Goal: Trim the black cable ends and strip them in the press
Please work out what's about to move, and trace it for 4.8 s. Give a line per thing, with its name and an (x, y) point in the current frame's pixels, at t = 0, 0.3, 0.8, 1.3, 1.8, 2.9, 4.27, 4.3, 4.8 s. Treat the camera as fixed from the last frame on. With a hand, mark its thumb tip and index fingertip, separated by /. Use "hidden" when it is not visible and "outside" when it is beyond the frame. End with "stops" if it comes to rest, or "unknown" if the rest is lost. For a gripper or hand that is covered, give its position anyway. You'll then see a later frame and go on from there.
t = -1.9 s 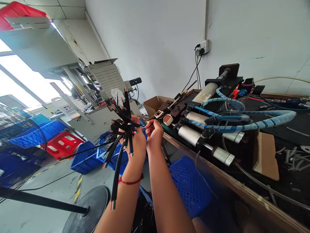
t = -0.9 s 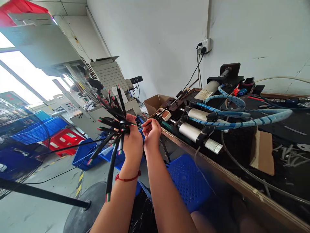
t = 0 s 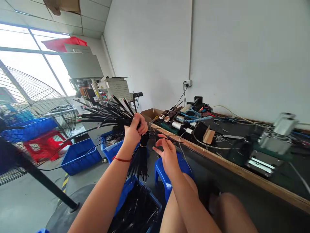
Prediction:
bundle of black cables: (136, 124) (146, 134) (169, 132) (196, 138) (201, 164) (212, 157) (207, 150) (207, 149) (214, 150)
single black cable: hidden hidden hidden hidden hidden (227, 172) (239, 158) (240, 159) (253, 162)
left hand: (137, 112)/(142, 125) (149, 122)/(151, 138) (179, 128)/(171, 145) (214, 144)/(188, 157) (220, 175)/(199, 180) (231, 159)/(224, 160) (219, 149)/(217, 144) (218, 148)/(217, 145) (219, 148)/(223, 147)
right hand: (163, 137)/(158, 137) (176, 149)/(168, 145) (192, 159)/(182, 152) (223, 161)/(208, 155) (222, 183)/(207, 180) (223, 174)/(222, 183) (237, 155)/(235, 166) (237, 155)/(236, 166) (250, 158)/(248, 167)

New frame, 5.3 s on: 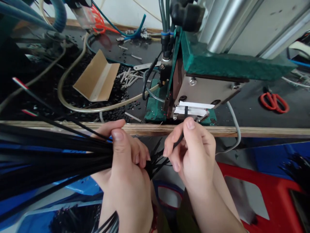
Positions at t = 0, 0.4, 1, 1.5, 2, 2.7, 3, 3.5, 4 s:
bundle of black cables: (92, 155) (95, 154) (91, 156) (97, 154) (99, 153) (96, 156) (94, 165) (85, 188) (56, 208)
single black cable: (184, 129) (190, 131) (188, 126) (188, 121) (187, 118) (187, 119) (171, 134) (127, 179) (113, 190)
left hand: (118, 123)/(125, 126) (119, 124)/(126, 127) (117, 127)/(124, 129) (120, 127)/(128, 129) (122, 128)/(130, 128) (123, 130)/(130, 130) (127, 133)/(134, 135) (127, 162)/(132, 149) (102, 175)/(110, 162)
right hand: (181, 114)/(172, 144) (186, 122)/(173, 145) (184, 122)/(172, 160) (184, 115)/(181, 159) (181, 115)/(185, 157) (183, 116)/(184, 156) (167, 140)/(164, 167) (118, 195)/(141, 210) (100, 202)/(126, 218)

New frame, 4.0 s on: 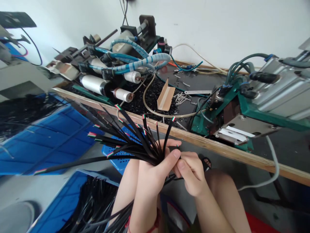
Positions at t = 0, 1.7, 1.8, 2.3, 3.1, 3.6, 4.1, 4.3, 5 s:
bundle of black cables: (154, 154) (111, 169) (110, 168) (111, 168) (137, 187) (162, 176) (175, 168) (176, 163) (183, 158)
left hand: (179, 147)/(178, 144) (98, 177)/(142, 168) (98, 176)/(139, 165) (95, 172)/(134, 161) (163, 171)/(155, 196) (193, 174)/(176, 184) (208, 172)/(190, 160) (206, 167)/(194, 159) (209, 164)/(200, 160)

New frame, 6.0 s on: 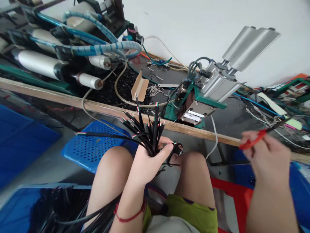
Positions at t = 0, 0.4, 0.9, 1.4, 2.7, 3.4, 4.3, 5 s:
bundle of black cables: (151, 146) (154, 152) (151, 151) (151, 152) (152, 152) (151, 152) (148, 149) (143, 142)
red-handled scissors: (262, 135) (197, 169) (189, 177) (186, 177) (186, 176) (185, 177) (253, 133) (242, 130)
left hand: (173, 145)/(172, 145) (178, 155)/(177, 158) (176, 150)/(172, 154) (175, 152)/(172, 157) (176, 152)/(171, 157) (176, 153)/(171, 159) (174, 145)/(172, 151) (164, 135)/(159, 136)
right hand: (244, 132)/(239, 135) (188, 164)/(189, 183) (182, 173)/(182, 189) (180, 175)/(183, 193) (178, 176)/(183, 193) (177, 177)/(184, 195) (252, 135)/(259, 135) (158, 147)/(157, 141)

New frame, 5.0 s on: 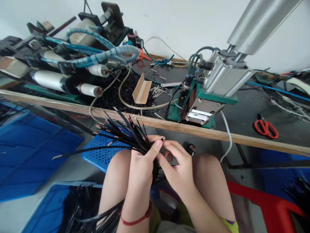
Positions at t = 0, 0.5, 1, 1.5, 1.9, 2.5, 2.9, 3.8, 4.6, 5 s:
bundle of black cables: (143, 146) (149, 143) (158, 135) (162, 127) (161, 128) (162, 126) (161, 127) (161, 127) (149, 140) (140, 147)
left hand: (165, 139)/(160, 139) (164, 132)/(167, 138) (172, 124)/(173, 130) (173, 116)/(175, 121) (172, 117)/(175, 122) (173, 115)/(175, 121) (172, 117)/(175, 121) (172, 115)/(174, 120) (171, 131)/(172, 131) (162, 137)/(163, 133)
right hand: (160, 150)/(158, 144) (174, 137)/(170, 138) (185, 126)/(184, 142) (193, 123)/(187, 138) (194, 121)/(189, 134) (194, 118)/(191, 133) (194, 119)/(192, 133) (193, 120)/(189, 135) (170, 144)/(169, 160) (159, 150)/(159, 165)

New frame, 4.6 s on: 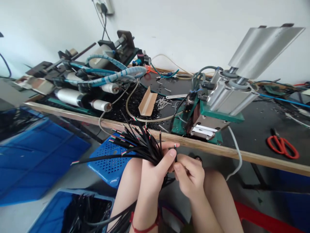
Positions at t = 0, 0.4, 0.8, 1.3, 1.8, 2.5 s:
bundle of black cables: (154, 155) (145, 162) (143, 164) (140, 158) (145, 153) (147, 162)
red-handled scissors: (281, 145) (281, 145) (281, 145) (281, 145) (276, 138) (296, 134)
left hand: (176, 147)/(177, 146) (167, 153)/(168, 149) (165, 156)/(165, 151) (163, 150)/(163, 150) (168, 147)/(165, 147) (170, 158)/(170, 157)
right hand: (175, 161)/(174, 177) (163, 166)/(163, 182) (161, 168)/(161, 185) (162, 159)/(162, 175) (276, 140)/(272, 148) (282, 138)/(288, 140)

